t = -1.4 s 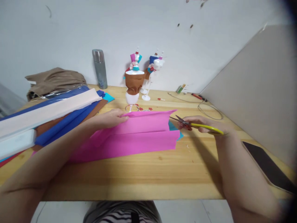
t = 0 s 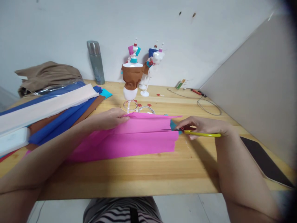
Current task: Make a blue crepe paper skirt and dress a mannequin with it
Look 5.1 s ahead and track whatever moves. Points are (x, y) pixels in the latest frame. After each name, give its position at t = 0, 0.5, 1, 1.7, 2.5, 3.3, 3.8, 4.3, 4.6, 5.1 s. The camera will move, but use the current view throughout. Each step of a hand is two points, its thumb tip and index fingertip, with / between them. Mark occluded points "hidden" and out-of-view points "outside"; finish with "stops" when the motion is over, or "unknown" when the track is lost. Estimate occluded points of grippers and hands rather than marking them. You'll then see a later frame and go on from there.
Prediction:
pink crepe paper sheet: (130, 138) (129, 132) (132, 133) (136, 130) (148, 119) (142, 139) (132, 143) (131, 140) (132, 141) (133, 145)
scissors with yellow and red handles: (191, 132) (185, 134) (179, 140) stops
small white mannequin with brown paper top: (132, 82) (132, 82) (132, 82) (132, 82) (132, 82) (132, 82) (132, 82) (132, 82) (132, 82) (119, 76)
left hand: (128, 118)/(120, 124) (127, 113)/(121, 121) (129, 117)/(120, 123) (114, 125)/(117, 124) (109, 97)/(112, 105) (108, 132)/(103, 137) (104, 130)/(103, 131) (108, 132)/(108, 132) (106, 129)/(110, 133) (109, 132)/(113, 134)
right hand: (186, 141)/(175, 135) (180, 134)/(170, 130) (176, 127)/(167, 124) (169, 119)/(167, 118) (181, 123)/(180, 120) (168, 138)/(171, 138) unknown

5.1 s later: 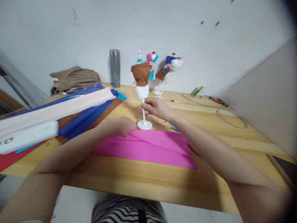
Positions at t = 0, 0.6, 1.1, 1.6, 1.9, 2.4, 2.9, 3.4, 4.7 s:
pink crepe paper sheet: (146, 147) (147, 148) (147, 148) (143, 145) (144, 133) (139, 118) (127, 122) (132, 123) (138, 126)
small white mannequin with brown paper top: (142, 81) (169, 73) (168, 76) stops
left hand: (124, 132)/(127, 135) (124, 132)/(126, 135) (130, 142)/(132, 135) (137, 131)/(138, 134) (142, 121)/(148, 121) (140, 103)/(139, 106) (115, 107)/(111, 111) (119, 102)/(112, 105) (133, 106)/(139, 100)
right hand: (141, 105)/(146, 110) (160, 92)/(160, 97) (162, 96)/(161, 100) (149, 139)/(145, 136) (159, 133)/(150, 126) (156, 125)/(150, 114) (155, 124)/(151, 121) (153, 125)/(151, 107) (169, 109)/(174, 116)

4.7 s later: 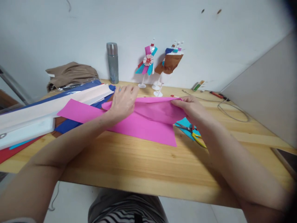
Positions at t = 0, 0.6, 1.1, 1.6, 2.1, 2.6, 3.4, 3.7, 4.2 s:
pink crepe paper sheet: (137, 121) (134, 117) (131, 118) (129, 122) (133, 121) (133, 122) (131, 121) (131, 122) (132, 125)
left hand: (131, 99)/(137, 94) (122, 94)/(125, 92) (121, 94)/(124, 95) (123, 105)/(126, 100) (121, 99)/(129, 98) unknown
right hand: (168, 102)/(173, 109) (171, 104)/(171, 106) (161, 110)/(161, 101) (161, 111)/(155, 110) (166, 104)/(162, 105) (166, 106)/(164, 108) (156, 115)/(154, 100) (160, 112)/(158, 105) (159, 116)/(152, 107)

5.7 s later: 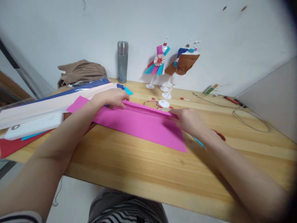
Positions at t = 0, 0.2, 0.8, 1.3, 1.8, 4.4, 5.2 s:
scissors with yellow and red handles: (217, 135) (217, 135) (217, 135) (217, 135) (217, 135) hidden (160, 109)
left hand: (123, 105)/(124, 106) (122, 102)/(122, 106) (129, 114)/(135, 111) (131, 110)/(129, 112) (134, 119)/(135, 112) (133, 112)/(130, 111) (133, 113)/(131, 114)
right hand: (171, 116)/(173, 122) (172, 116)/(172, 121) (161, 128)/(163, 124) (164, 120)/(162, 121) (167, 116)/(167, 120) unknown

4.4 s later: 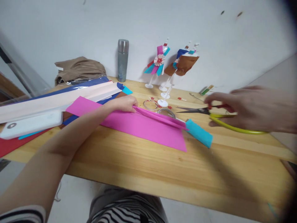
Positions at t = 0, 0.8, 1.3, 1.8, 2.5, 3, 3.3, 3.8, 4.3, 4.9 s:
scissors with yellow and red handles: hidden (161, 109) (156, 109) (154, 107) (151, 106) (151, 107) (154, 108) (147, 107) (145, 107) (144, 106)
left hand: (133, 111)/(131, 110) (133, 112)/(132, 113) (135, 114)/(134, 114) (118, 107)/(118, 104) (118, 107)/(118, 106) (134, 110)/(134, 112) unknown

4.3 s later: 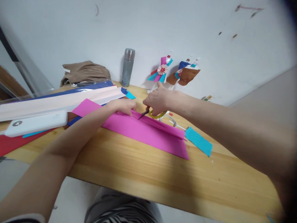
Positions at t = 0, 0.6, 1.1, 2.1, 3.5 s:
left hand: (129, 115)/(129, 114) (133, 116)/(132, 117) (135, 117)/(134, 117) (141, 112)/(134, 113) (136, 116)/(131, 116)

